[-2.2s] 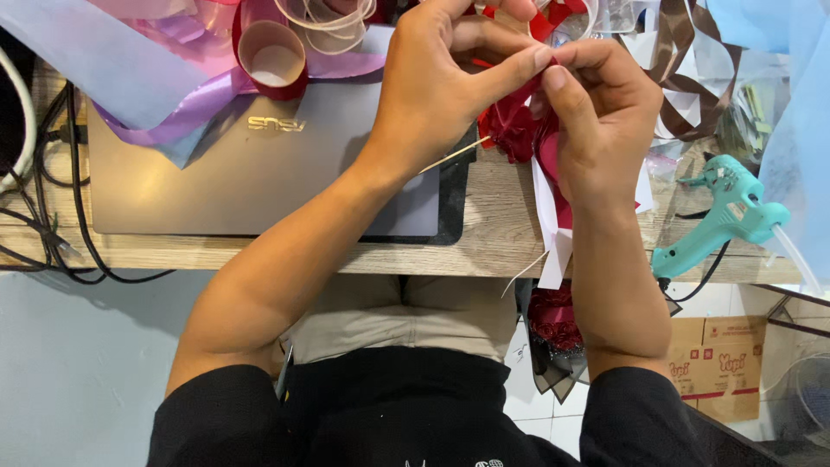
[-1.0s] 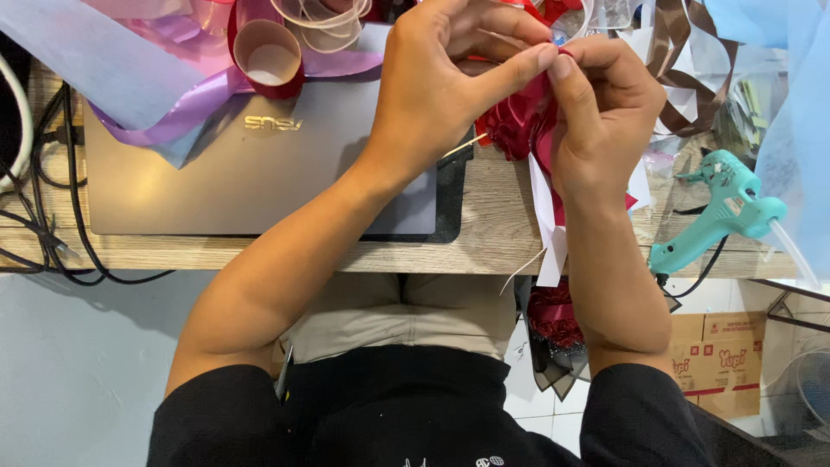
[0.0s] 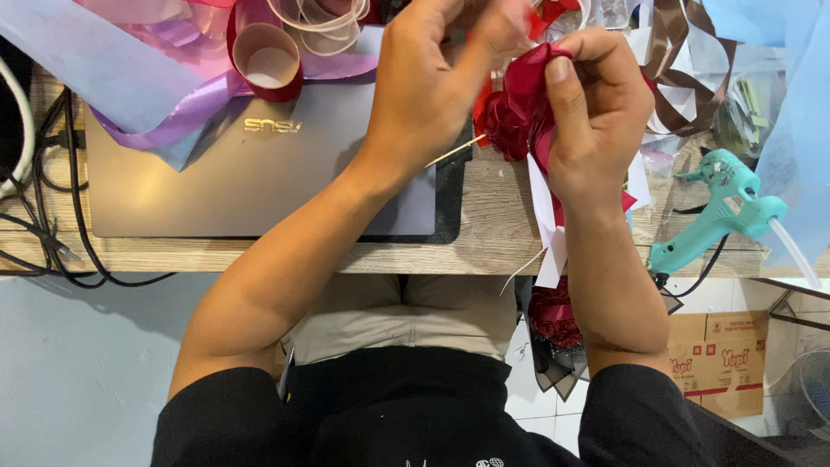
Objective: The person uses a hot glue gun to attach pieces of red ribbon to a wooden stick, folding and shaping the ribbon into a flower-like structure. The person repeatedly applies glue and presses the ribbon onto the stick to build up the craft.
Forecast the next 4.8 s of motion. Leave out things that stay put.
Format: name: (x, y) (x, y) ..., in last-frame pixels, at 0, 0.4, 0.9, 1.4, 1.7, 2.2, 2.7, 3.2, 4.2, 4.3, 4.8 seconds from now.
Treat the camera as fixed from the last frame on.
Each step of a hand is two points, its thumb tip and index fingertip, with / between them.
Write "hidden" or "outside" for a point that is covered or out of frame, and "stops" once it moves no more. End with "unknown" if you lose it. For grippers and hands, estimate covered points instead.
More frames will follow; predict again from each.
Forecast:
dark red satin ribbon piece: (532, 73) (531, 85) (531, 80) (541, 38) (537, 27) (543, 28) (555, 24) (563, 26) (567, 47) (567, 49) (558, 42)
left hand: (522, 16)/(516, 32) (550, 54)/(532, 44) (545, 40)/(539, 53) (530, 31)/(532, 34) (521, 15)/(524, 28) (530, 27)/(528, 31) (539, 49)/(541, 14) (556, 68)/(549, 41) (544, 68)/(537, 39) (541, 57)/(538, 35) (549, 67)/(524, 14)
right hand: (559, 59)/(557, 54) (569, 57)/(550, 78) (557, 66)/(556, 63) (599, 45)/(583, 24) (536, 68)/(530, 70) (539, 69)/(527, 69) (543, 60)/(552, 58) (560, 53)/(578, 60) (559, 57)/(556, 47) (564, 53)/(565, 49) (606, 44)/(626, 10)

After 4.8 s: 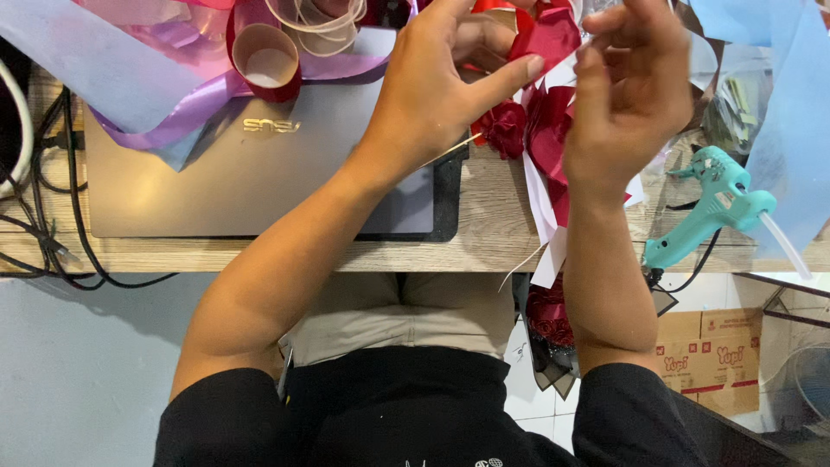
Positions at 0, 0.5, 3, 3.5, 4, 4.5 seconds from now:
dark red satin ribbon piece: (550, 42) (556, 61) hidden (439, 79) stops
dark red satin ribbon piece: hidden hidden (469, 146) (461, 135) (442, 160) (466, 129)
left hand: (541, 66)/(516, 15) (535, 85)/(535, 20) (527, 57)/(525, 45) unknown
right hand: (596, 43)/(614, 10) (586, 49)/(574, 51) (484, 116)/(492, 108) (481, 108)/(478, 102) (453, 133)/(447, 131) (489, 95)/(484, 90)

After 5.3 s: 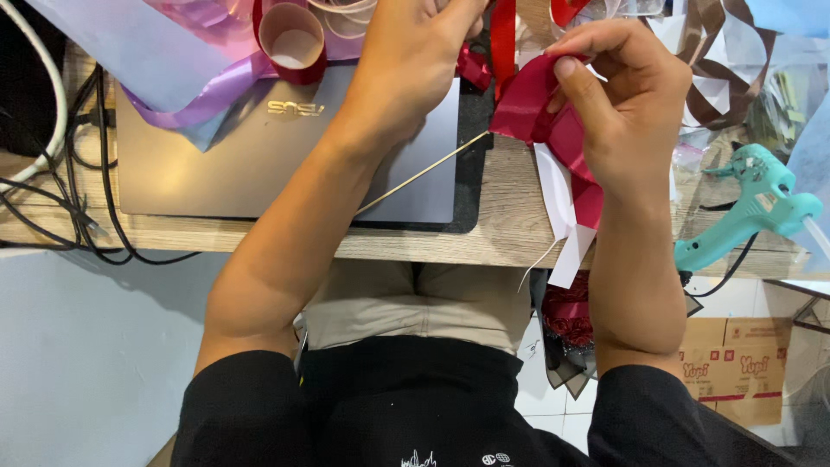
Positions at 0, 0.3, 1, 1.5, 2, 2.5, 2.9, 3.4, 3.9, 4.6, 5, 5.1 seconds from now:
teal hot glue gun: (756, 205) (756, 205) (756, 205) (745, 202) outside outside (675, 61) (682, 53) (678, 47) stops
dark red satin ribbon piece: (527, 96) (542, 95) (554, 104) (541, 89) (501, 5) (500, 8) (510, 32) (522, 40) stops
left hand: outside/(463, 27) (543, 2)/outside (559, 86)/(540, 60) (551, 76)/(563, 64) outside (511, 3)/outside (517, 18)/outside (523, 24)/outside (523, 24)/outside (523, 26)/outside stops
right hand: (565, 57)/(561, 51) (576, 56)/(574, 49) (675, 143)/(676, 149) (704, 202)/(728, 208) (747, 61)/(751, 10) (679, 44)/(654, 36) (640, 93)/(619, 94) (650, 86)/(630, 96) (647, 80)/(625, 95) (647, 80)/(628, 91) (643, 79)/(628, 92) (640, 80)/(621, 92)

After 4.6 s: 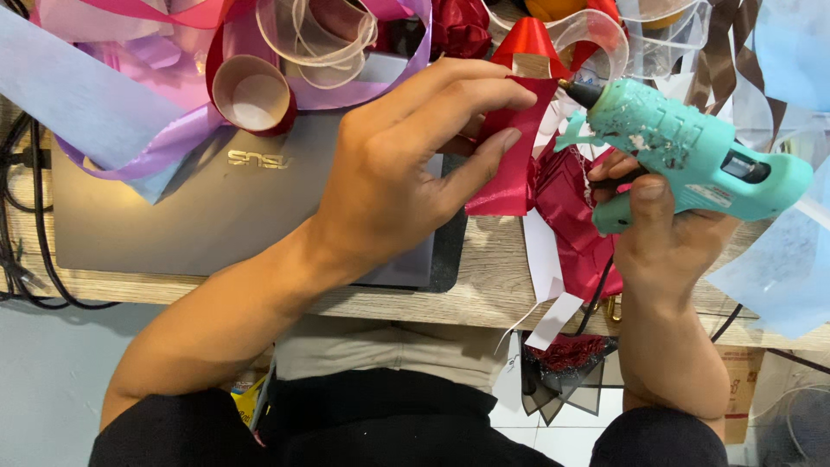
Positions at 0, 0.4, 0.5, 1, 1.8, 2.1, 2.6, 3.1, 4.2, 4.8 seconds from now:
teal hot glue gun: (687, 150) (685, 150) (680, 151) (668, 162) (642, 169) (639, 171) (657, 155) outside (743, 299) (743, 299)
dark red satin ribbon piece: (510, 145) (510, 146) (508, 146) (478, 76) (468, 69) (469, 70) (483, 78) (519, 119) (527, 176) (493, 164)
left hand: (515, 126)/(526, 103) (515, 127)/(526, 104) (516, 128)/(527, 104) (485, 89)/(483, 28) (480, 71)/(450, 7) (480, 72)/(453, 11) (497, 84)/(472, 15) (515, 124)/(536, 68) (521, 140)/(539, 123) (494, 119)/(514, 108)
right hand: (649, 177)/(627, 171) (645, 174)/(628, 173) (642, 174)/(620, 170) (631, 193)/(620, 168) (610, 193)/(618, 159) (608, 194)/(611, 165) (616, 171)/(626, 161) outside/(809, 244) (601, 314)/(602, 340) (550, 133)/(570, 110)

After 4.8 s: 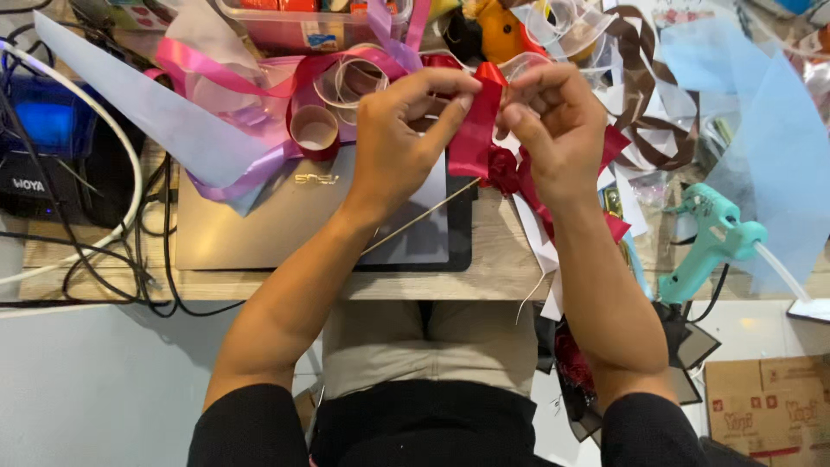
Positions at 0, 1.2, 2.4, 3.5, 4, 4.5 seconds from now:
dark red satin ribbon piece: (475, 127) (466, 142) (475, 153) (467, 97) (504, 77) (503, 75)
left hand: (469, 99)/(479, 89) (472, 104)/(466, 97) (484, 113)/(463, 78) (467, 92)/(469, 85) (477, 101)/(480, 74) (485, 112)/(475, 84)
right hand: (507, 104)/(517, 91) (478, 119)/(474, 119) (474, 125)/(472, 127) (472, 126)/(478, 119) (492, 110)/(499, 110) (495, 107)/(501, 113)

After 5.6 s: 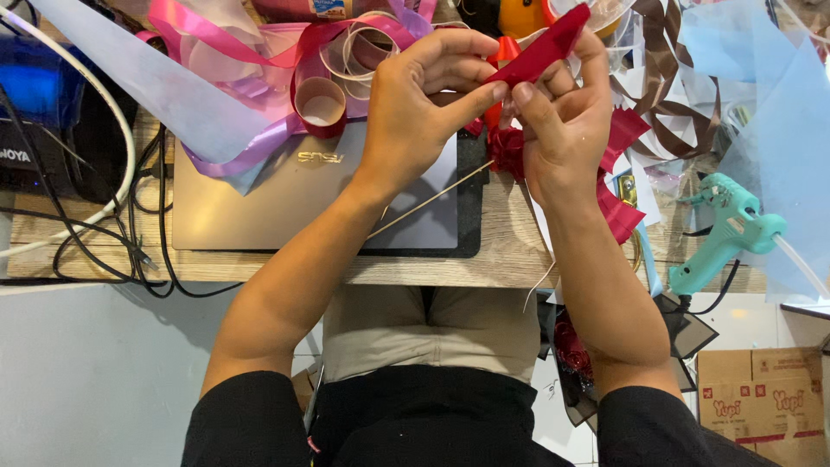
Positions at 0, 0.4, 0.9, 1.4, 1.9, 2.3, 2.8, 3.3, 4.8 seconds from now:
teal hot glue gun: (734, 226) (734, 226) (734, 226) (734, 226) (734, 226) (732, 223) (680, 245) (608, 211) (595, 219)
dark red satin ribbon piece: (541, 49) (550, 64) (522, 69) (494, 72) (491, 98) (510, 120) (508, 143) (506, 165) (508, 145)
left hand: (510, 88)/(498, 50) (511, 97)/(504, 57) (489, 91)/(490, 58) (482, 64)/(479, 59) (488, 72)/(487, 61) (507, 96)/(514, 85) (512, 120)/(523, 106) (517, 135)/(532, 131) (510, 118)/(527, 109)
right hand: (517, 87)/(555, 37) (517, 85)/(516, 83) (505, 100)/(505, 57) (515, 82)/(519, 89) (708, 250)/(690, 256) (695, 233)/(736, 242) (646, 257)/(630, 237) (586, 219)/(578, 219) (573, 227)/(565, 231)

